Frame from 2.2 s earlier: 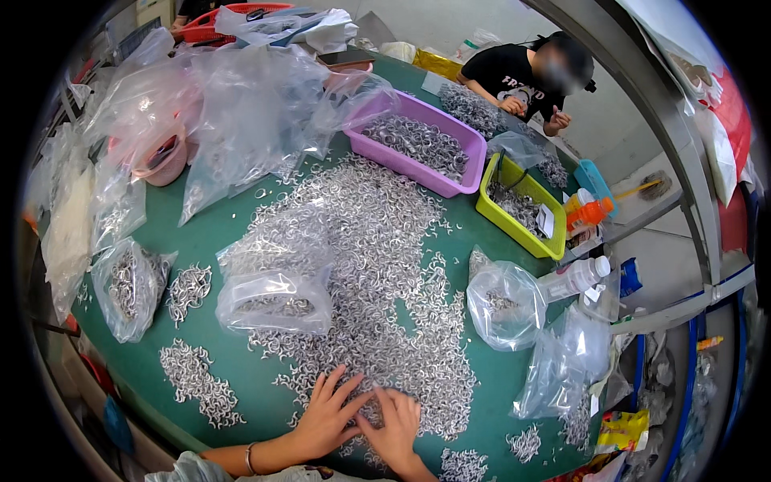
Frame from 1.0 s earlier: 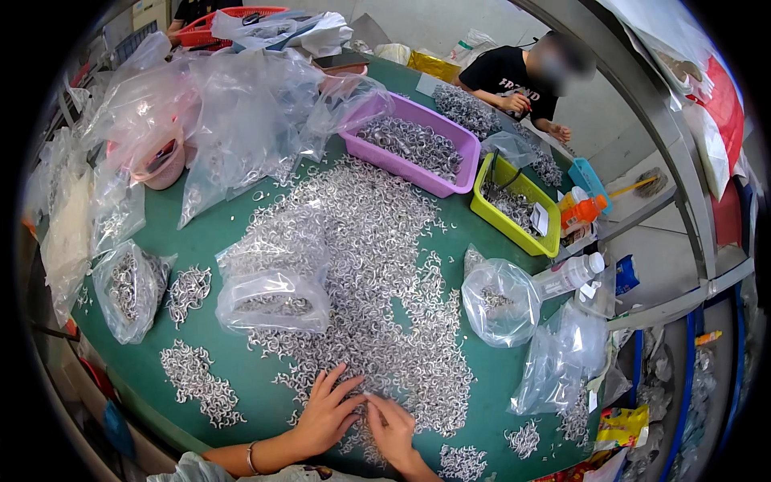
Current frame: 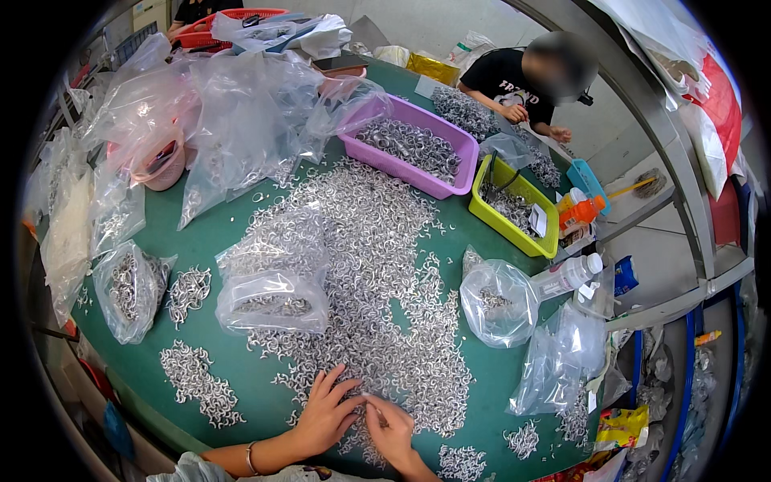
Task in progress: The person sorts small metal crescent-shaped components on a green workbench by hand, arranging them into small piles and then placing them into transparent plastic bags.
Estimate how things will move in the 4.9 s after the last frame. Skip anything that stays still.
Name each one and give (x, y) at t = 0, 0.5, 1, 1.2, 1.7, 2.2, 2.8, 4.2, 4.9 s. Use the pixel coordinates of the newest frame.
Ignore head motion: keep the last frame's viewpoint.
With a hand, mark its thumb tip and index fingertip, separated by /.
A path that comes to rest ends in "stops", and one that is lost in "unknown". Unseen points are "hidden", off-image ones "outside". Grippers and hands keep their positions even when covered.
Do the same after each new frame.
right hand: (367, 406)/(367, 393) (367, 406)/(367, 393) (367, 405)/(367, 393) (367, 406)/(366, 394) (364, 412)/(367, 396) (353, 432)/(358, 412) (351, 435)/(357, 420) (346, 453)/(360, 445) (346, 454)/(364, 446)

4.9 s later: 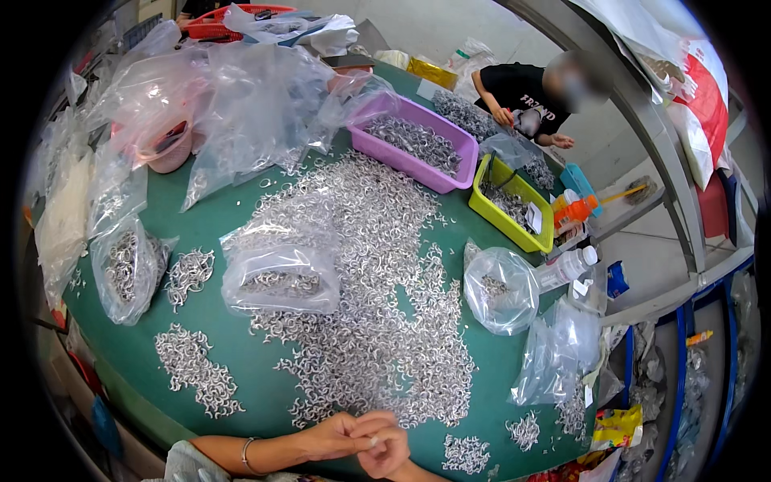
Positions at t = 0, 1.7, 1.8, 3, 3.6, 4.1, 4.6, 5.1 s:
left hand: (369, 439)/(377, 446) (350, 413)/(363, 378) (350, 412)/(364, 378) (318, 420)/(337, 415) (331, 415)/(349, 408) (302, 415)/(331, 401) (312, 453)/(333, 438) (315, 460)/(335, 444)
right hand: (350, 445)/(370, 435) (360, 417)/(369, 399) (361, 416)/(370, 398) (406, 421)/(407, 413) (395, 407)/(397, 393) (355, 440)/(357, 412) (373, 458)/(383, 433) (362, 468)/(375, 440)

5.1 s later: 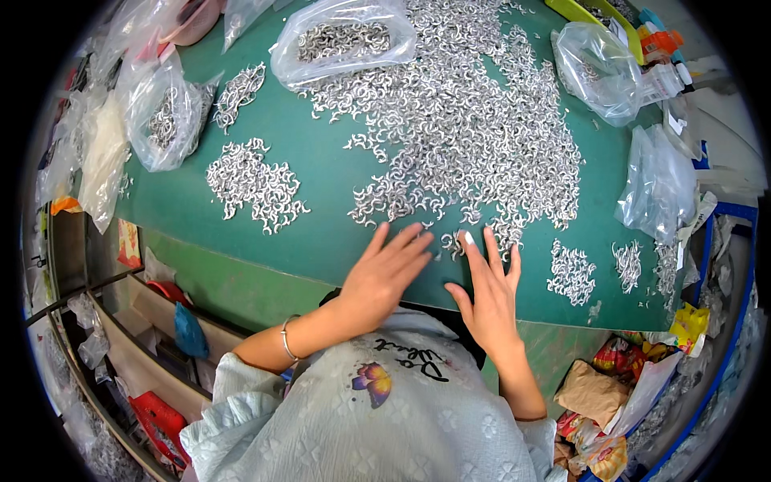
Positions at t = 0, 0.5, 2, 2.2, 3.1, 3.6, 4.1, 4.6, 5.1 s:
left hand: (397, 277)/(421, 250) (408, 289)/(435, 268) (434, 299)/(441, 279) (440, 297)/(442, 276) (431, 261)/(447, 241) (423, 263)/(437, 244) (433, 272)/(449, 249) (437, 276)/(465, 254) (431, 278)/(452, 259)
right hand: (452, 287)/(470, 243) (451, 296)/(469, 256) (447, 314)/(456, 290) (461, 307)/(467, 283) (447, 288)/(466, 249) (454, 295)/(473, 258) (487, 301)/(511, 271) (470, 287)/(508, 249) (470, 295)/(496, 257)

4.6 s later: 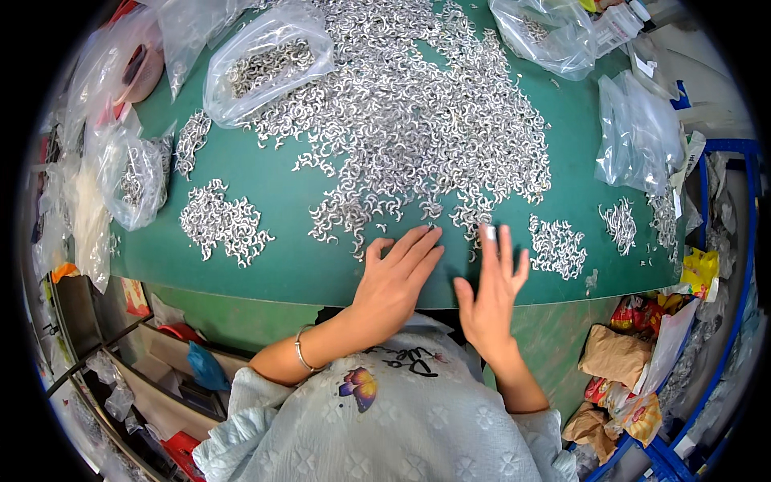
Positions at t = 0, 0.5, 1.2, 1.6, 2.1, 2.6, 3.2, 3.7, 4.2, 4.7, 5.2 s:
left hand: (414, 276)/(437, 250) (408, 280)/(424, 257) (409, 285)/(419, 262) (412, 276)/(423, 257) (415, 280)/(434, 258) (417, 269)/(432, 241) (436, 288)/(464, 268) (421, 289)/(437, 268) (412, 283)/(421, 262) (392, 270)/(399, 244) (388, 328)/(397, 315)
right hand: (452, 281)/(482, 236) (451, 290)/(470, 247) (440, 281)/(448, 240) (448, 282)/(456, 245) (474, 287)/(494, 252) (467, 297)/(489, 257) (476, 304)/(498, 265) (457, 297)/(478, 253) (439, 294)/(458, 239) (458, 304)/(480, 256) (412, 314)/(423, 254)

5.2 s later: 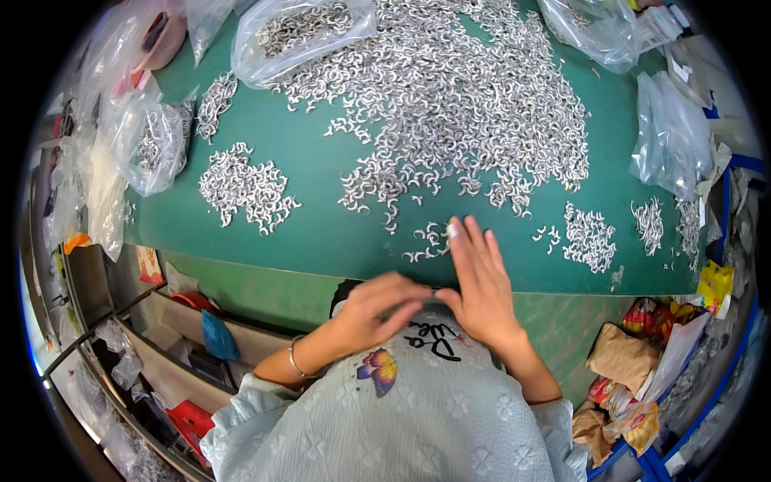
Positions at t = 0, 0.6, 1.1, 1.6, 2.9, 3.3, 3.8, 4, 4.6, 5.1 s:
small pile of metal crescents: (588, 237) (588, 237) (588, 237) (588, 237) (588, 237) (587, 238) (582, 235) (579, 240) (557, 235) (556, 234)
handful of metal crescents: hidden hidden hidden hidden hidden hidden hidden hidden (554, 280) (504, 292)
left hand: (413, 306)/(423, 293) (423, 290)/(439, 290) (431, 312)/(448, 307) (422, 275)/(439, 258) (452, 266)/(476, 232) (538, 262)/(561, 220) (554, 296)/(580, 275) (530, 316)/(541, 318) (544, 260)/(570, 280) (518, 265)/(541, 279)
right hand: (438, 293)/(455, 231) (452, 291)/(452, 258) (451, 297)/(462, 260) (483, 299)/(504, 261) (486, 277)/(523, 231) (598, 256)/(628, 234) (588, 244)/(606, 210) (590, 260)/(607, 226) (541, 310)/(566, 278) (551, 288)/(577, 250)

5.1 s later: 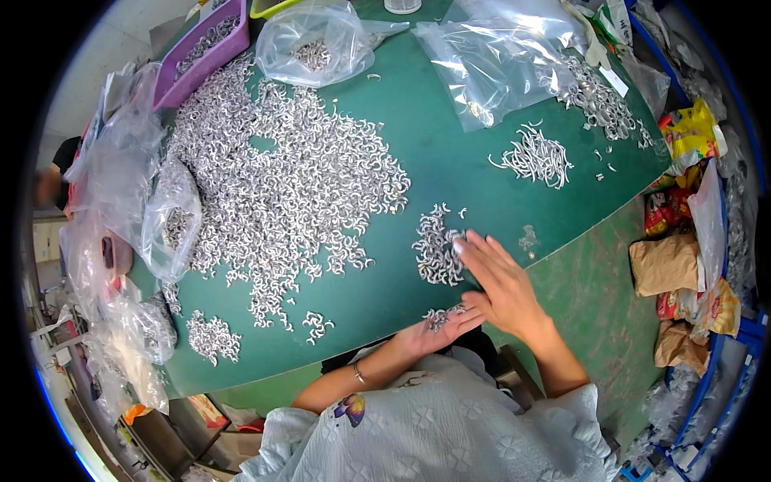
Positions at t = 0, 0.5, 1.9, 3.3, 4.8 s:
single metal crescent: hidden hidden hidden (477, 254) (459, 252)
right hand: (463, 297)/(460, 249) (433, 348)/(418, 316) (457, 338)/(454, 299) (482, 260)/(479, 229) (466, 261)/(461, 241)

